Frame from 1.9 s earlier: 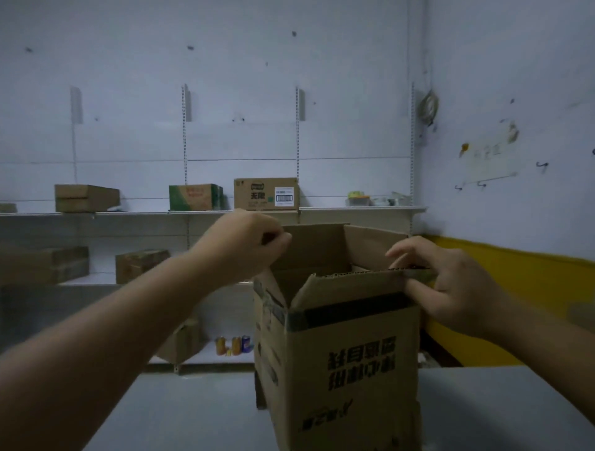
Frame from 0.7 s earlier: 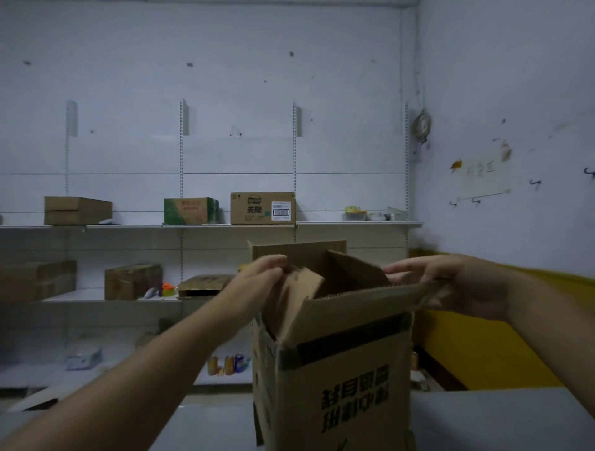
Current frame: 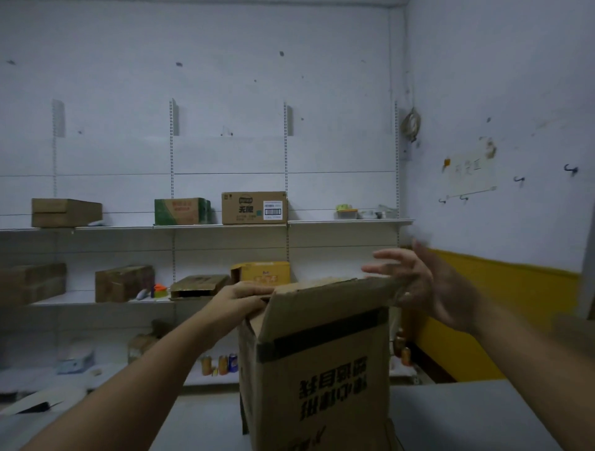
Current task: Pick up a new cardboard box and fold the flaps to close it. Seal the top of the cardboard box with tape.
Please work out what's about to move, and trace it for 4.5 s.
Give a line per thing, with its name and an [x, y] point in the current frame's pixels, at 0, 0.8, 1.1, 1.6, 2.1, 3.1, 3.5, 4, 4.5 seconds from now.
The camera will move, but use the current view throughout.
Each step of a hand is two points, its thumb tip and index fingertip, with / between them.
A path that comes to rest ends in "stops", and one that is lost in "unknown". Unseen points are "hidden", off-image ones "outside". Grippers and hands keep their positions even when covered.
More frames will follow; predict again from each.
brown printed cardboard box: [318, 363] [308, 414] [303, 425] [309, 427] [299, 430] [302, 431] [301, 434] [304, 415] [304, 415]
left hand: [267, 299]/[281, 293] [287, 344]/[293, 332] [275, 369]/[282, 350] [296, 408]/[303, 363] [293, 409]/[303, 373] [293, 390]/[303, 369] [306, 400]/[306, 362] [261, 378]/[267, 341] outside
right hand: [405, 242]/[369, 259] [307, 322]/[306, 325] [276, 345]/[286, 323] [281, 338]/[294, 339] [290, 396]/[298, 355] [308, 379]/[291, 361] [299, 396]/[291, 361] [295, 395]/[302, 359] outside

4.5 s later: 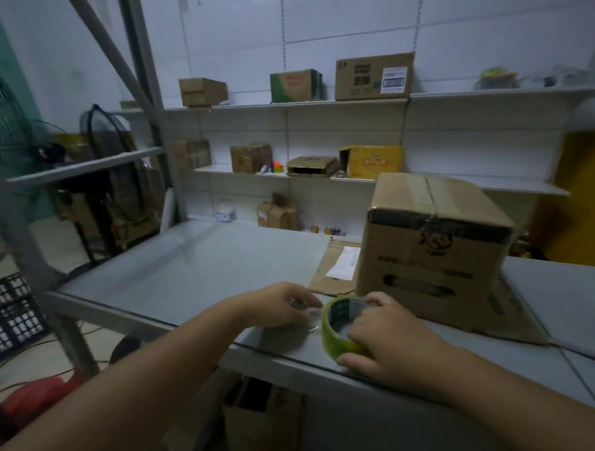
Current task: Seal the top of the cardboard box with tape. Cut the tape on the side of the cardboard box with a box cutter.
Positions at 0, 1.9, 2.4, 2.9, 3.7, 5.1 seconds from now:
brown printed cardboard box: [430, 251] [430, 251] [430, 239] [430, 223] [461, 234] [450, 219]
yellow-green roll of clear tape: [346, 327] hidden hidden [407, 295] [410, 292] [412, 313]
slim metal box cutter: [572, 349] [572, 349] [572, 349] [572, 349] [572, 349] [432, 261]

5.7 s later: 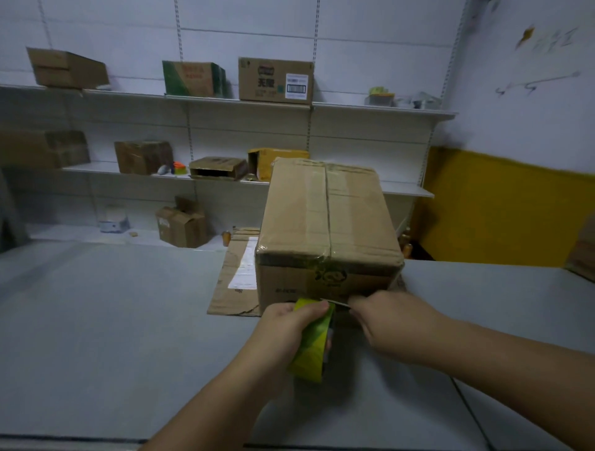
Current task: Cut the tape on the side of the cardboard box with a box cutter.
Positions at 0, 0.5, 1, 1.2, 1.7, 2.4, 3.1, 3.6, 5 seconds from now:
yellow-green roll of clear tape: [313, 338] [307, 342] [314, 356] [314, 357] [311, 353] [314, 355] [314, 358] [291, 361] [293, 378]
slim metal box cutter: [338, 303] [347, 278] [343, 293] [345, 295] [340, 297] [357, 309] [327, 302] [351, 305] [457, 344]
left hand: [331, 300]/[334, 316] [331, 303]/[331, 315] [337, 309]/[336, 331] [336, 310]/[337, 332] [333, 309]/[341, 339] [336, 317]/[334, 332] [335, 318]/[334, 336] [317, 322]/[310, 338] [328, 426]/[305, 414]
right hand: [349, 310]/[346, 310] [354, 283]/[358, 298] [354, 302]/[372, 324] [357, 303]/[372, 321] [365, 313]/[350, 297] [374, 317]/[366, 311] [337, 307]/[342, 308] [358, 310]/[376, 323] [317, 357]/[316, 355]

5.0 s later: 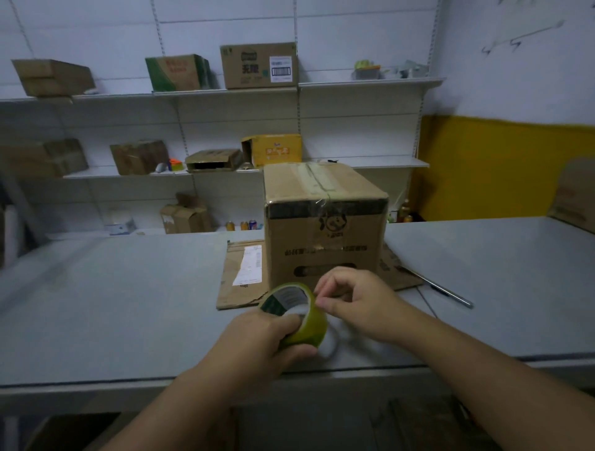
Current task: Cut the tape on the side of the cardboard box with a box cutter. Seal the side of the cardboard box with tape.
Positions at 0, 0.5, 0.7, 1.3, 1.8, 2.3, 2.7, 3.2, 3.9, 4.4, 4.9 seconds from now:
brown printed cardboard box: [324, 223] [324, 223] [324, 223] [324, 223] [314, 221] [321, 183] [276, 164] [283, 161] [299, 228] [324, 232] [315, 228]
yellow-green roll of clear tape: [293, 316] [239, 322] [247, 318] [252, 333] stops
left hand: [323, 348]/[305, 343] [294, 337]/[265, 314] [298, 331]/[276, 318] [303, 236]/[274, 172] [305, 232]/[287, 190] [279, 229]/[266, 170] [228, 152]/[205, 163] [244, 163]/[228, 166] [229, 196]/[225, 181] [256, 253]/[253, 232] [316, 335]/[306, 328]
right hand: [312, 301]/[310, 297] [308, 325]/[313, 332] [305, 326]/[312, 327] [328, 240]/[340, 181] [316, 245]/[333, 198] [360, 109]/[359, 109] [320, 136]/[334, 122] [313, 116]/[318, 85] [311, 157]/[318, 157] [314, 149]/[313, 152] [318, 299]/[311, 308]

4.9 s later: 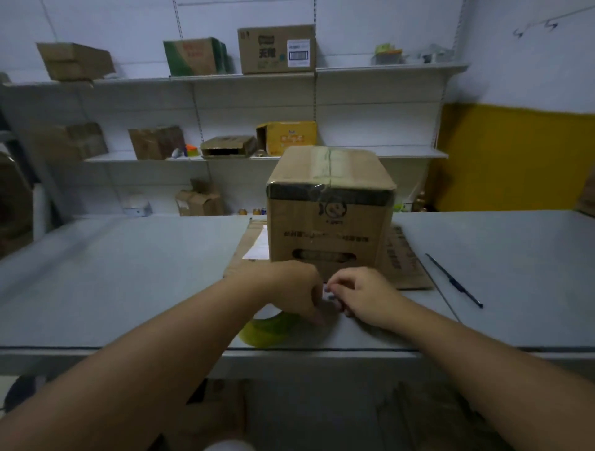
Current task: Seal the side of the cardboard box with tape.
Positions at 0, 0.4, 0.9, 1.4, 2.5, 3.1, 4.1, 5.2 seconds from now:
yellow-green roll of clear tape: [268, 324] [276, 328] [345, 332] [400, 320] [443, 226] [468, 202] [419, 215] [458, 217]
left hand: [326, 316]/[317, 310] [332, 296]/[343, 289] [320, 251]/[310, 221] [330, 247]/[333, 225] [283, 180]/[287, 174] [235, 169]/[239, 163] [269, 185]/[271, 179] [308, 200]/[305, 163]
right hand: [329, 282]/[322, 290] [348, 267]/[337, 277] [331, 285]/[314, 290] [327, 260]/[335, 290] [437, 233]/[428, 238] [500, 189]/[500, 207] [437, 204]/[431, 218] [403, 183]/[405, 197]

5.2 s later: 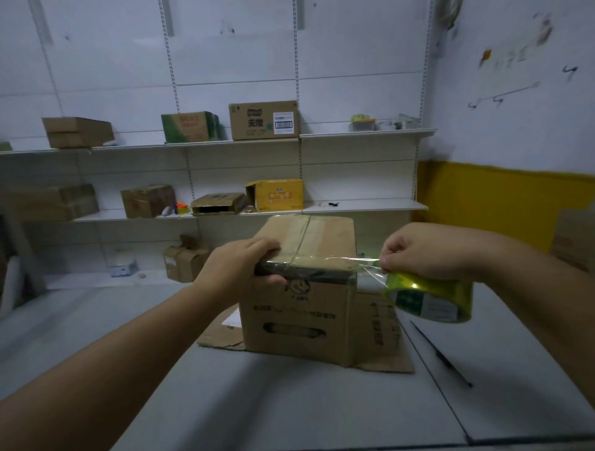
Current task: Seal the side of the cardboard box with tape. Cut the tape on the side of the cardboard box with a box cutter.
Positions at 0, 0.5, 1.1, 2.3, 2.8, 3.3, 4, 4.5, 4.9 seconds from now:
brown printed cardboard box: [302, 288] [302, 289] [303, 285] [307, 279] [296, 279] [282, 285] [276, 290] [277, 282] [277, 282]
yellow-green roll of clear tape: [430, 296] [433, 283] [429, 290] [375, 314] [375, 314] [375, 314] [380, 350] [395, 367] [390, 364]
slim metal box cutter: [442, 354] [442, 354] [442, 354] [442, 354] [442, 354] [442, 354] hidden hidden [425, 347]
left hand: [285, 275]/[282, 238] [287, 271]/[284, 237] [290, 274]/[284, 240] [303, 227]/[314, 220] [254, 236]/[271, 243] [231, 224]/[248, 237] [306, 253]/[310, 255] [329, 305]/[308, 304] [354, 308]/[349, 305]
right hand: [373, 261]/[377, 275] [368, 253]/[372, 260] [382, 263]/[390, 279] [322, 235]/[318, 235] [334, 233]/[331, 257] [405, 344]/[433, 333] [378, 317]/[391, 349] [399, 327]/[398, 351] [410, 340]/[425, 346]

